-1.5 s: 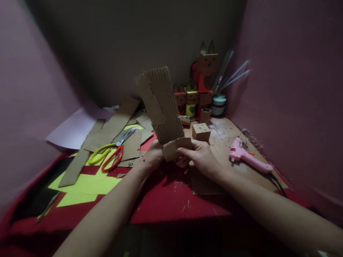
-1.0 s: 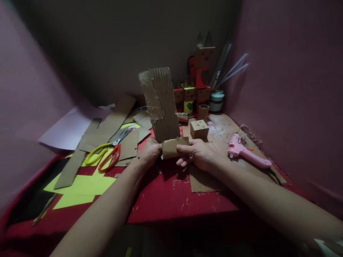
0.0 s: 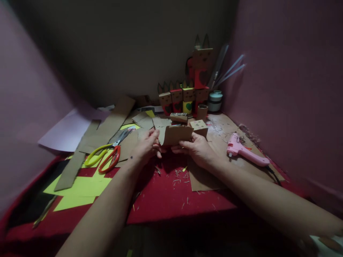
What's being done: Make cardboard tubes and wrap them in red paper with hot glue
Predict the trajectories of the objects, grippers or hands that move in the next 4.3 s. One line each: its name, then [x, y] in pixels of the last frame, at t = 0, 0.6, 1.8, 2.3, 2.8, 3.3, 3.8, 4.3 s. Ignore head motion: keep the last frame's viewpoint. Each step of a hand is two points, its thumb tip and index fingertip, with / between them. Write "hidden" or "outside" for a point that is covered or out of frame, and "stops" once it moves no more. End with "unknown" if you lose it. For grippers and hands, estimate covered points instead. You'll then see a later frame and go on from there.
corrugated cardboard piece with curled end: [173, 134] [171, 130] [178, 117] [173, 126] [168, 130] [153, 143] [169, 129] [165, 128]
left hand: [163, 129]/[163, 131] [175, 144]/[173, 146] [172, 159]/[175, 157] [165, 159]/[167, 162] [159, 163]/[157, 169] [158, 157]/[158, 158] [157, 165]/[158, 158] [161, 164]/[159, 170]
right hand: [177, 142]/[178, 135] [177, 142]/[176, 137] [179, 147]/[178, 140] [177, 161]/[172, 153] [177, 168]/[166, 163] [177, 169]/[158, 163] [173, 166]/[167, 159] [174, 169]/[165, 160]

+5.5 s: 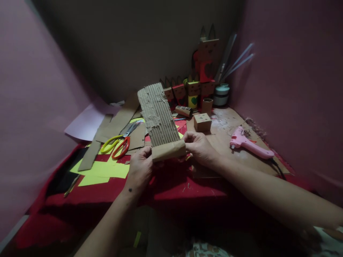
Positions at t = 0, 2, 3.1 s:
corrugated cardboard piece with curled end: [162, 125] [172, 122] [166, 130]
left hand: [165, 154]/[164, 151] [176, 158]/[178, 164] [173, 160]/[172, 164]
right hand: [178, 147]/[183, 144] [185, 157]/[173, 156] [172, 151]/[165, 157]

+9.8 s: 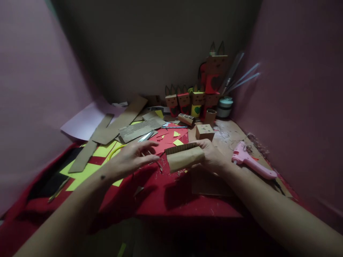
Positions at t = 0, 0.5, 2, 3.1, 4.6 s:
corrugated cardboard piece with curled end: [184, 157] [183, 150] [181, 141] [179, 140] [180, 138]
left hand: [155, 153]/[156, 147] [166, 144]/[174, 144] [178, 142]/[179, 143] [181, 143]/[180, 143] [177, 141]/[176, 146]
right hand: [183, 157]/[177, 152] [195, 147]/[188, 138] [190, 141]/[192, 137] [187, 140]/[189, 136] [185, 142]/[182, 138]

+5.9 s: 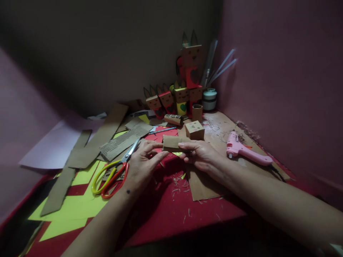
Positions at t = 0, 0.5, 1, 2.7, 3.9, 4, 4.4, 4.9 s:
corrugated cardboard piece with curled end: [176, 144] [173, 148] [171, 146] [165, 138] [165, 139] stops
pink hot glue gun: [244, 150] [244, 150] [244, 150] [199, 165] [186, 164] [185, 164] [191, 165] [199, 163]
left hand: [168, 151]/[165, 147] [168, 148]/[171, 151] [168, 150]/[171, 152] [165, 148]/[171, 143] [168, 149]/[176, 149] [168, 149]/[176, 149] [168, 150]/[175, 145] [167, 150]/[174, 144]
right hand: [177, 145]/[176, 143] [175, 147]/[170, 149] [179, 145]/[182, 147] [198, 176]/[182, 151] [185, 172]/[173, 150] [185, 171]/[172, 152] [190, 171]/[178, 148] [199, 171]/[190, 146]

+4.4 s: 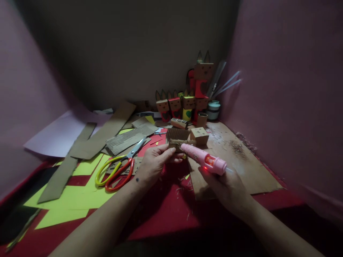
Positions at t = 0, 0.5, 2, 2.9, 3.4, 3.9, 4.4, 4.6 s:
corrugated cardboard piece with curled end: [177, 138] [178, 139] [178, 138] [187, 145] [184, 154] stops
pink hot glue gun: [205, 160] [213, 159] [238, 155] [242, 158] stops
left hand: [179, 148]/[184, 145] [177, 148]/[183, 144] [174, 145]/[178, 141] [181, 150]/[185, 151] [176, 154]/[181, 157] stops
right hand: [200, 168]/[190, 146] [207, 169]/[200, 146] [232, 162]/[227, 148] [196, 147]/[185, 142] [198, 154]/[184, 144] [194, 156]/[184, 148] [188, 161]/[183, 150] [189, 160]/[184, 150]

